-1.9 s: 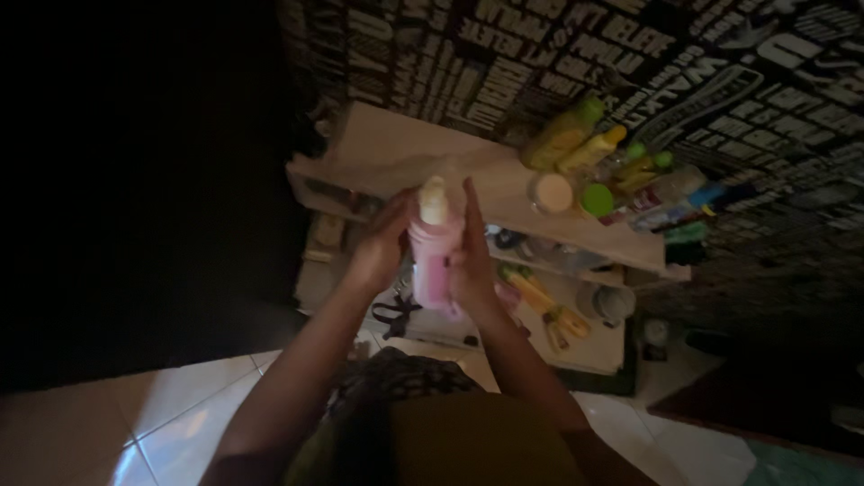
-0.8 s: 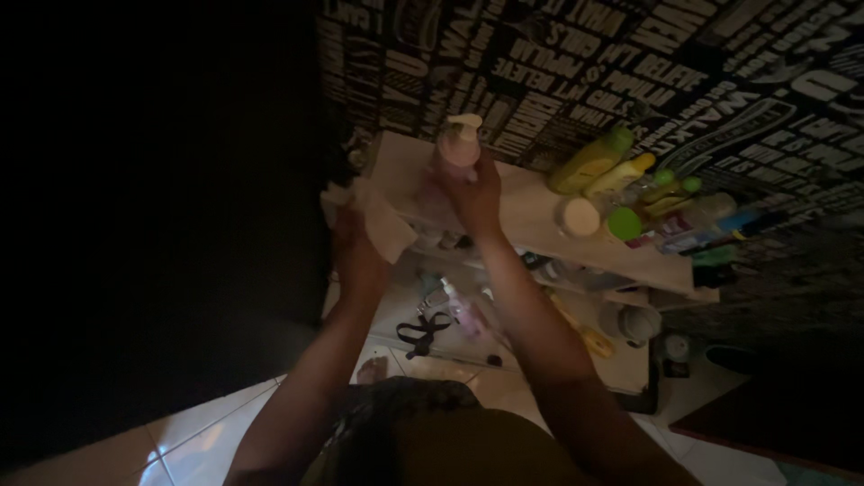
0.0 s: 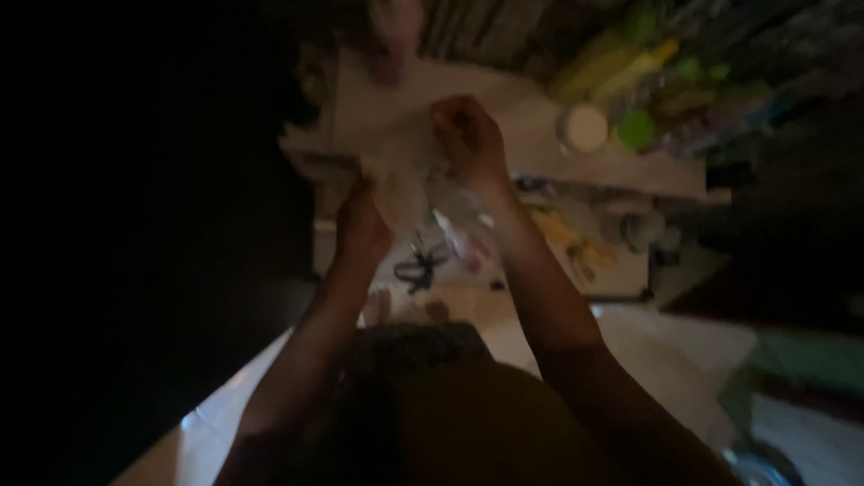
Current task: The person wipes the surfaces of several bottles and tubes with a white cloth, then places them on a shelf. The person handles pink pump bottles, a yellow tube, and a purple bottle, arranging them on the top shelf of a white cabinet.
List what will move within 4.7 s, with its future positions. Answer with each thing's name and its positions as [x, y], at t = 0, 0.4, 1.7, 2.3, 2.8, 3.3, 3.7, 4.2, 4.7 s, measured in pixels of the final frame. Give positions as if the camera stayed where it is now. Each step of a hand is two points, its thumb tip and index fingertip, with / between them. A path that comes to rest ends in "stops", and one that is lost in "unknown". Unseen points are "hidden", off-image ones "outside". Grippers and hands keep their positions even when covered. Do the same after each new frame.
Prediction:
pink pump bottle: [464, 244] [478, 274] [531, 263] [532, 249] [577, 173] [566, 146] [500, 81] [481, 57] [476, 70]
white cloth: [400, 193] [446, 239] [560, 198] [557, 213] [534, 193] [575, 204] [429, 191] [417, 191] [437, 200]
left hand: [370, 178]/[381, 168] [419, 211]/[439, 210] [538, 192]/[530, 195] [553, 210]/[555, 201] [549, 208]/[554, 192] [553, 262]/[577, 232] [420, 188]/[423, 182] [404, 182]/[399, 168] [424, 196]/[421, 187]
right hand: [439, 138]/[444, 128] [464, 283]/[480, 261] [547, 279]/[542, 224] [544, 271]/[541, 214] [594, 205]/[574, 167] [620, 196]/[575, 161] [516, 103]/[530, 75] [492, 85]/[511, 50] [480, 98]/[508, 66]

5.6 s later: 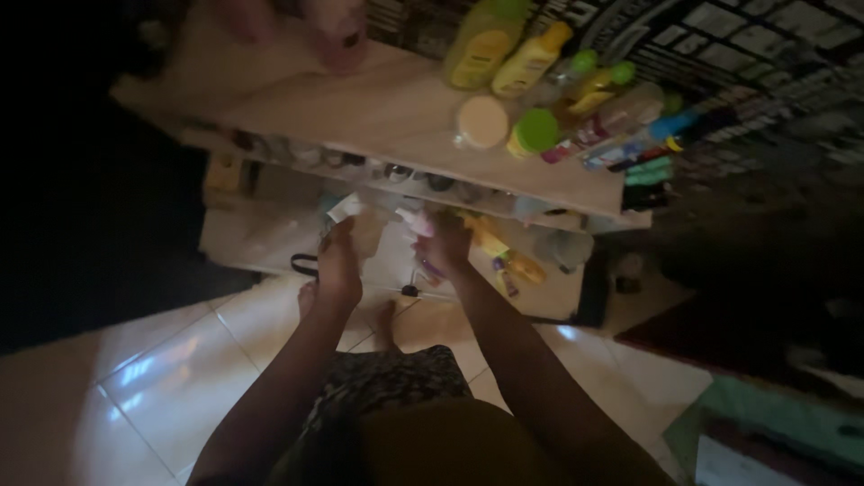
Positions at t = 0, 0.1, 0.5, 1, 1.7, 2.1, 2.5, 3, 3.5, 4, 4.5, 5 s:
pink pump bottle: [337, 34] [337, 34] [337, 34] [337, 34] [337, 34] [337, 34] [337, 34] [337, 34] outside [286, 13] stops
pink bottle with clear cap: [423, 225] [422, 220] [411, 226] [385, 228] [336, 244] [326, 234] [337, 114] [274, 93] [254, 95] [302, 89] [335, 21] [339, 33]
white cloth: [354, 221] [348, 222] [342, 207] [364, 187] [280, 150] [259, 119] [268, 147] [249, 137] [233, 128] [218, 120] [197, 125] [284, 194]
left hand: [342, 228]/[352, 217] [339, 228]/[349, 220] [357, 225]/[355, 227] [373, 222]/[372, 201] [271, 160]/[289, 134] [266, 171]/[272, 147] [264, 162]/[276, 168] [286, 152]/[264, 116] [256, 154]/[225, 126] [269, 158]/[238, 116] [208, 144]/[203, 122] [290, 207]/[295, 199]
right hand: [419, 244]/[427, 216] [415, 238]/[429, 212] [406, 239]/[412, 221] [380, 221]/[374, 197] [326, 211]/[314, 196] [320, 182]/[308, 165] [317, 130]/[323, 106] [318, 73]/[332, 30] [277, 17]/outside [250, 101]/[283, 46] [287, 45]/[323, 4] [316, 161]/[346, 137]

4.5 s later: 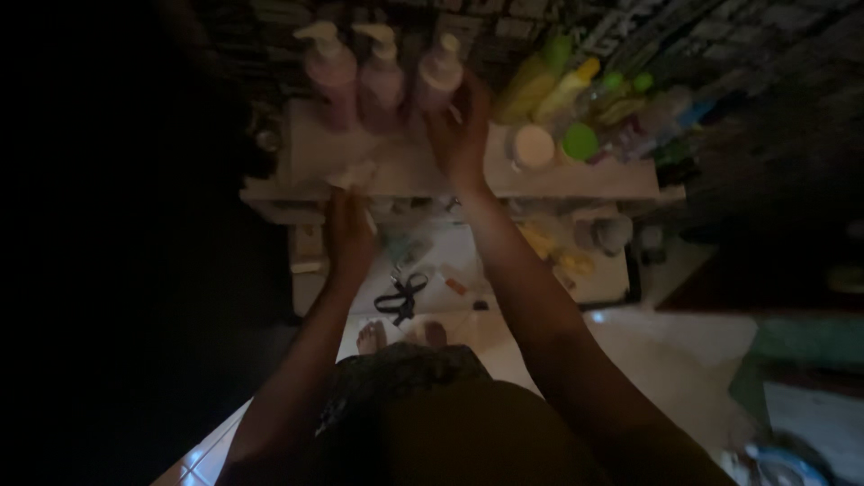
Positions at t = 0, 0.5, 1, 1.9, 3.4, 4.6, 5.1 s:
pink bottle with clear cap: [436, 84] [462, 81] stops
large yellow tube: [537, 239] [537, 239] [537, 239] [566, 253] [517, 163] [562, 155] [511, 166]
white cloth: [355, 182] [415, 230] [528, 260] [556, 252] [489, 191] [509, 217] [468, 219]
left hand: [366, 196]/[357, 180] [424, 240]/[422, 234] [526, 264]/[517, 275] [571, 271]/[571, 267] [525, 237]/[517, 218] [559, 265]/[547, 230] [484, 216]/[498, 213]
right hand: [426, 106]/[457, 70] [456, 194]/[485, 169] [556, 264]/[568, 247] [581, 245]/[589, 247] [517, 203]/[550, 158] [581, 187]/[563, 163] [513, 190]/[519, 167]

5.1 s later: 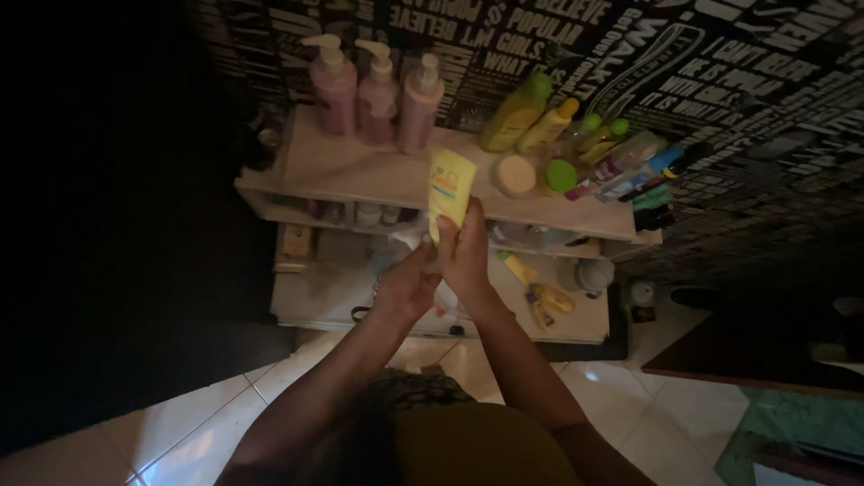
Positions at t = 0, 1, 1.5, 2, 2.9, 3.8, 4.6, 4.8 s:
large yellow tube: [450, 193] [431, 242] [422, 250] [420, 219] [445, 186] [420, 189] [446, 110] [441, 119]
white cloth: [412, 242] [406, 222] [392, 232] [386, 224] [402, 203] [374, 164] [358, 222] [366, 239]
left hand: [426, 241]/[441, 238] [411, 180]/[399, 187] [371, 186]/[385, 180] [374, 216]/[364, 196] [404, 216]/[403, 191] [368, 152]/[376, 156] [343, 197]/[350, 189] [351, 216]/[351, 200]
right hand: [445, 215]/[455, 194] [443, 249]/[434, 216] [449, 239]/[420, 216] [471, 234]/[443, 210] [444, 212]/[455, 185] [439, 209]/[447, 179] [435, 138]/[454, 113] [432, 144]/[452, 112]

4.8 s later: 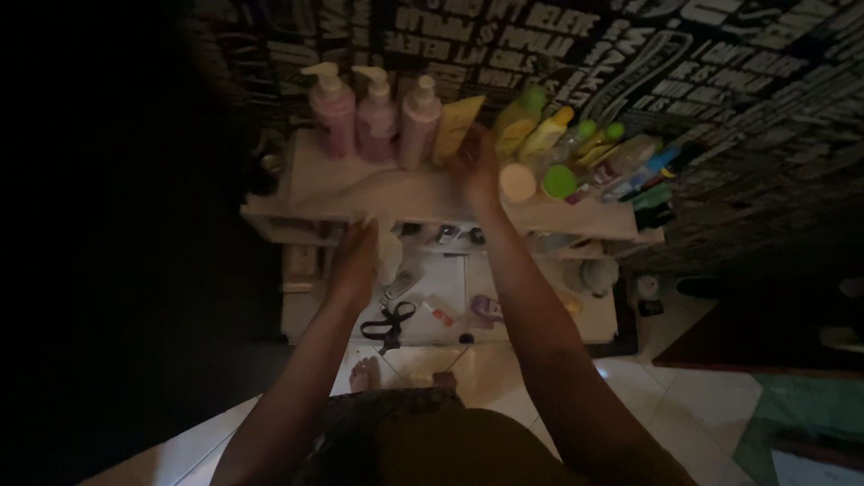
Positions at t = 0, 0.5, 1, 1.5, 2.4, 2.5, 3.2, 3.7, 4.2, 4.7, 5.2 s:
small yellow tube: [533, 277] [533, 277] [545, 283] [537, 290] [556, 283] [553, 282] [565, 252] [560, 250] [502, 294] [509, 281] [520, 259]
white cloth: [386, 251] [453, 301] [472, 306] [489, 298] [490, 252] [486, 246] [505, 230] [527, 236] [502, 231] [465, 202] [480, 249]
left hand: [371, 229]/[370, 213] [442, 277]/[452, 276] [469, 306]/[467, 302] [492, 308]/[481, 286] [495, 252]/[500, 252] [491, 247]/[505, 254] [512, 243]/[507, 229] [501, 249]/[500, 233] [518, 245]/[510, 217] [480, 225]/[483, 226] [471, 248]/[476, 205]
right hand: [448, 155]/[466, 122] [504, 282]/[509, 275] [545, 296]/[558, 277] [539, 294]/[548, 291] [572, 280]/[550, 255] [571, 282]/[545, 257] [605, 247]/[560, 227] [529, 258]/[519, 232] [493, 305]/[486, 273] [507, 292]/[495, 256] [527, 257]/[528, 201]

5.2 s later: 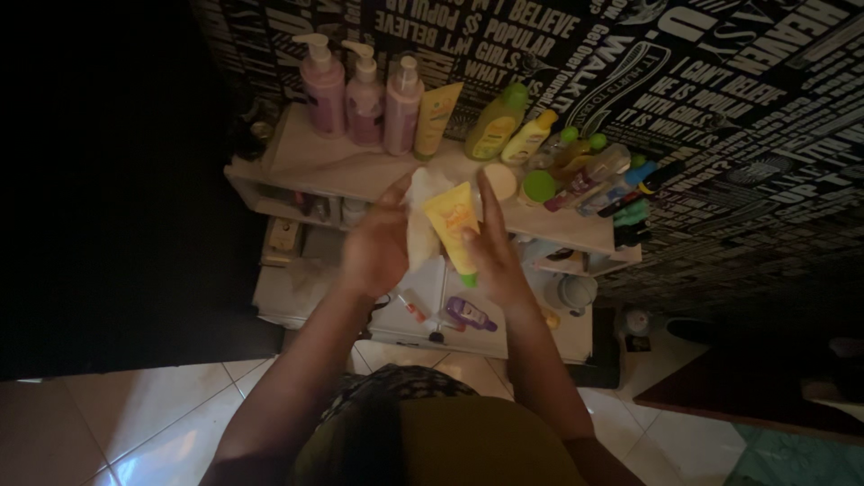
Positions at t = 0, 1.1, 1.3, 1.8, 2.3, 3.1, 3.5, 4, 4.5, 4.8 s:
small yellow tube: [456, 229] [492, 211] [502, 205] [474, 187] [441, 120] [445, 121] [446, 121] [446, 124] [438, 135] [438, 135]
white cloth: [423, 219] [432, 229] [461, 223] [433, 258] [415, 188] [407, 164] [410, 162] [406, 166] [406, 161] [406, 156]
left hand: [412, 214]/[425, 178] [424, 223]/[427, 219] [459, 249]/[468, 247] [434, 247]/[438, 249] [404, 195]/[418, 177] [400, 168]/[413, 155] [402, 164]/[413, 148] [396, 170]/[411, 157] [398, 168]/[409, 146] [394, 166]/[401, 141]
right hand: [466, 230]/[477, 182] [498, 221]/[493, 196] [507, 214]/[496, 188] [474, 192]/[477, 176] [454, 123]/[457, 103] [460, 106]/[458, 97] [463, 105]/[458, 97] [465, 115]/[458, 103] [435, 83]/[437, 61] [435, 98]/[443, 82]

